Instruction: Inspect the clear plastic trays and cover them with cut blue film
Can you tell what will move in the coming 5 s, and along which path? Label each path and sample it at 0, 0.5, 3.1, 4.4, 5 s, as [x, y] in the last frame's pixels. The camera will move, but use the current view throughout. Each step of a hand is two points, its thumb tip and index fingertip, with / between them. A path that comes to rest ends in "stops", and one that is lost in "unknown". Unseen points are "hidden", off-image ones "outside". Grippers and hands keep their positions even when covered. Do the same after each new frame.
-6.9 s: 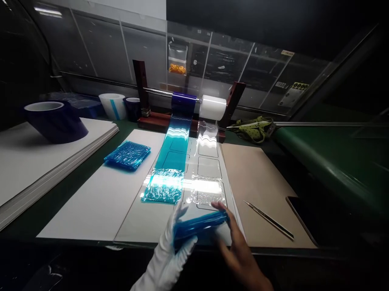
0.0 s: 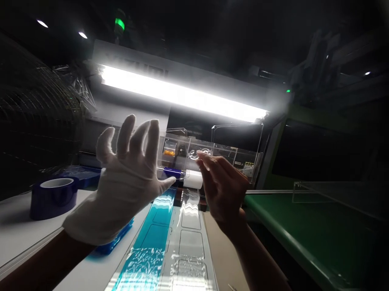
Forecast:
clear plastic tray: [179, 158] [179, 170] [204, 165] [205, 235] [189, 290]
left hand: [178, 175]/[155, 123] [160, 191]/[144, 148] unknown
right hand: [199, 161]/[193, 155] [217, 195]/[225, 172] [254, 188]/[306, 135] [264, 262]/[276, 203] outside/[232, 244]

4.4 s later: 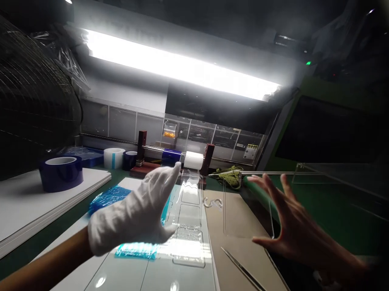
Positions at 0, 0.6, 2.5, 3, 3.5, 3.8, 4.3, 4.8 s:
clear plastic tray: [194, 206] [180, 250] hidden hidden outside outside outside outside
slim metal utility knife: [243, 269] [243, 269] [243, 269] [243, 269] [242, 266] [234, 282] outside outside
left hand: [172, 220]/[180, 169] [162, 288]/[172, 217] unknown
right hand: [252, 231]/[271, 178] [232, 289]/[224, 216] outside outside [233, 250]/[235, 257] [228, 272]/[223, 281] outside outside

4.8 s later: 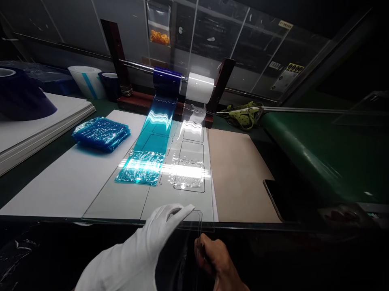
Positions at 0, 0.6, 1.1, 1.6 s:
clear plastic tray: [181, 247] [188, 227] [173, 216] [177, 190]
slim metal utility knife: [204, 251] [233, 251] [245, 189] [236, 175]
left hand: [175, 245]/[188, 207] [177, 232]/[192, 186] [145, 192]/[195, 201] [158, 177]/[198, 184]
right hand: outside/[205, 270] [217, 282]/[222, 249] [227, 188]/[233, 173] [176, 214]/[185, 165]

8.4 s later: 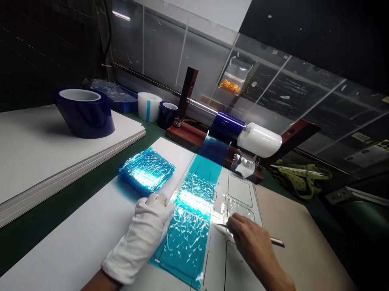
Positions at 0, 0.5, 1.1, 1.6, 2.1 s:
blue film-covered tray: [184, 244] [185, 246] outside [87, 289] outside
slim metal utility knife: [250, 234] [236, 281] outside outside outside
left hand: [172, 206]/[167, 203] outside/[185, 223] outside [77, 257]/[80, 238] [147, 239]/[148, 207]
right hand: [234, 224]/[231, 233] [223, 261]/[218, 265] outside unknown

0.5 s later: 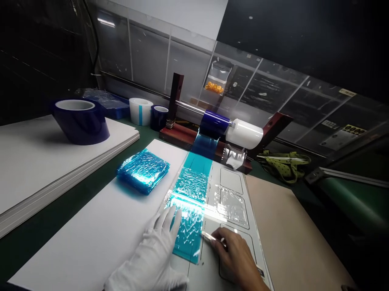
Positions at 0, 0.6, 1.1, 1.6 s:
blue film-covered tray: [182, 230] [192, 283] [101, 262] [84, 270]
slim metal utility knife: [228, 252] outside [259, 279] [274, 271]
left hand: [189, 275]/[181, 210] outside/[170, 261] [90, 238]/[89, 228] [148, 223]/[147, 197]
right hand: [216, 238]/[213, 243] outside unknown

